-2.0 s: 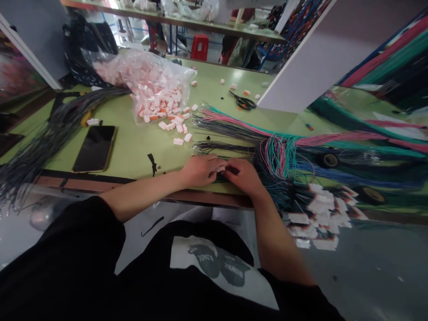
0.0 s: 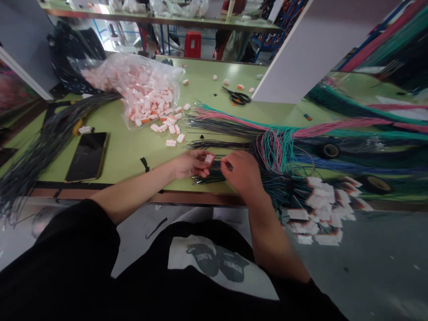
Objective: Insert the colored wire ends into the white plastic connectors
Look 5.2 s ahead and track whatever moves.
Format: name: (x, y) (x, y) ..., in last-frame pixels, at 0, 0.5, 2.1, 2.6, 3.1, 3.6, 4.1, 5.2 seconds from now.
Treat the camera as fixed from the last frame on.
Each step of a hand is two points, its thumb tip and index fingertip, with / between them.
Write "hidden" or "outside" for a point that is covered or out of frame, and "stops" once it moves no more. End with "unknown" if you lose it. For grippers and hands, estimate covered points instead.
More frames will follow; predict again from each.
thin gray wire: (219, 160) (215, 159) (230, 158) (229, 158) hidden hidden hidden hidden
thin pink wire: hidden hidden hidden (240, 120) (246, 110) (237, 115) (225, 150) (223, 157)
left hand: (210, 166)/(215, 157) (211, 164)/(215, 157) (223, 163)/(222, 159) (222, 162)/(221, 157) (220, 163)/(219, 155) (220, 162)/(218, 155) (216, 162)/(218, 154) (215, 160)/(219, 153)
right hand: (224, 162)/(221, 167) (217, 160)/(213, 164) (238, 125)/(233, 127) (244, 122)/(241, 123) (243, 114)/(242, 111) (244, 111)/(237, 114) (226, 150)/(223, 153) (225, 156)/(223, 159)

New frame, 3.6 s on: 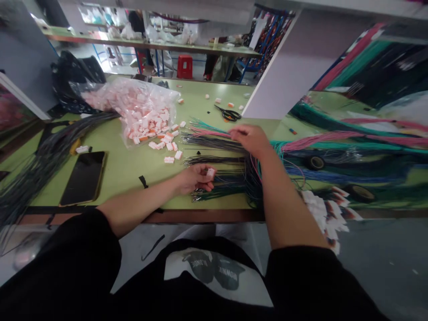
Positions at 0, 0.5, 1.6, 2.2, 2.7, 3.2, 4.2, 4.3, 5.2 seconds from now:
thin pink wire: (229, 133) (221, 167) (219, 173) (218, 173) (227, 176) (229, 176) hidden hidden hidden
thin teal wire: hidden hidden hidden hidden hidden (251, 129) (224, 159) (221, 164) (218, 171)
right hand: (235, 130)/(230, 132) (222, 167)/(219, 169) (222, 172)/(220, 175) (217, 174)/(215, 176) unknown

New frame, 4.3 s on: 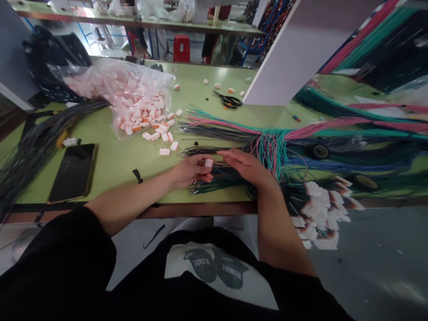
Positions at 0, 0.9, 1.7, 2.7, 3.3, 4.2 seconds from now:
thin teal wire: (219, 154) (217, 162) (215, 162) (216, 162) (221, 164) hidden
right hand: (226, 157)/(215, 152) (220, 161)/(218, 165) (215, 161)/(215, 166) (216, 161)/(214, 165) (219, 171)/(223, 170) (254, 153)/(254, 147)

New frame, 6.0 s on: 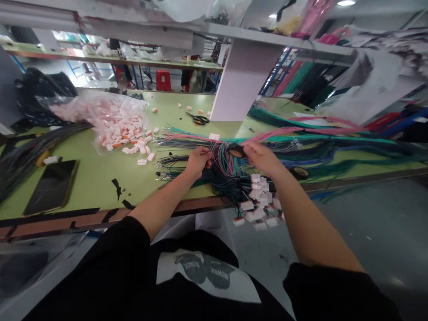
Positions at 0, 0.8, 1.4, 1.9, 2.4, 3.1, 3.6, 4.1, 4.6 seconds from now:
white plastic connector: (214, 136) (223, 137) (229, 139) (222, 139) (224, 139) (228, 139) (220, 139) (216, 141) (212, 140)
black tape roll: hidden (229, 154) (231, 155) (217, 142) (206, 145) (232, 159) (222, 154) (221, 155) hidden
left hand: (211, 153)/(209, 152) (216, 158)/(216, 157) (217, 156)/(217, 160) (220, 152)/(216, 154) (219, 155)/(217, 153) (225, 155)/(221, 152) (217, 151)/(219, 149) (215, 149)/(213, 146) (210, 147)/(205, 150)

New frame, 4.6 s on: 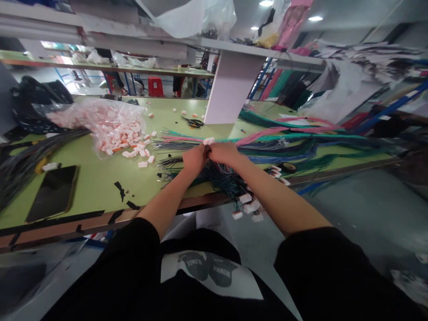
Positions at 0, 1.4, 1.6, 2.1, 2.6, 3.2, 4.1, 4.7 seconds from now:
white plastic connector: (209, 141) hidden hidden hidden (229, 165) (229, 165) hidden hidden
black tape roll: hidden (240, 143) (260, 159) (243, 149) (196, 169) (187, 176) (139, 181) (113, 184)
left hand: (207, 148)/(203, 151) (220, 157)/(216, 160) (225, 171)/(228, 170) (224, 179)/(231, 172) (165, 171)/(170, 169) (195, 175)/(193, 167) unknown
right hand: (210, 153)/(208, 153) (230, 142)/(228, 139) (246, 159)/(245, 158) (243, 148)/(235, 139) (196, 176)/(191, 168) (184, 182)/(185, 177) (221, 172)/(220, 172) (218, 181)/(222, 163)

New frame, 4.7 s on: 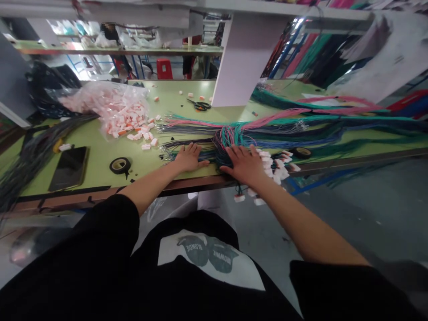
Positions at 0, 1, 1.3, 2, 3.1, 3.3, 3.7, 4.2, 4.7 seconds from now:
white plastic connector: (146, 146) (153, 141) (150, 145) (177, 166) (184, 157) (185, 158) (185, 159) (184, 160) (181, 170)
thin dark green wire: hidden hidden (211, 158) (191, 165) (193, 163) (193, 163) (192, 163) (191, 163) (191, 173)
left hand: (208, 161)/(201, 147) (151, 149)/(154, 140) (149, 148)/(152, 146) (180, 165)/(181, 161) (187, 164)/(188, 154) (187, 165)/(189, 156) (188, 165)/(189, 157) (185, 167)/(188, 159) (181, 177)/(186, 169)
right hand: (221, 165)/(227, 147) (212, 157)/(210, 161) (213, 159)/(211, 159) (194, 167)/(190, 166) (197, 165)/(196, 169) (196, 165)/(195, 169) (195, 165)/(194, 170) (193, 161)/(191, 165) (202, 153)/(202, 156)

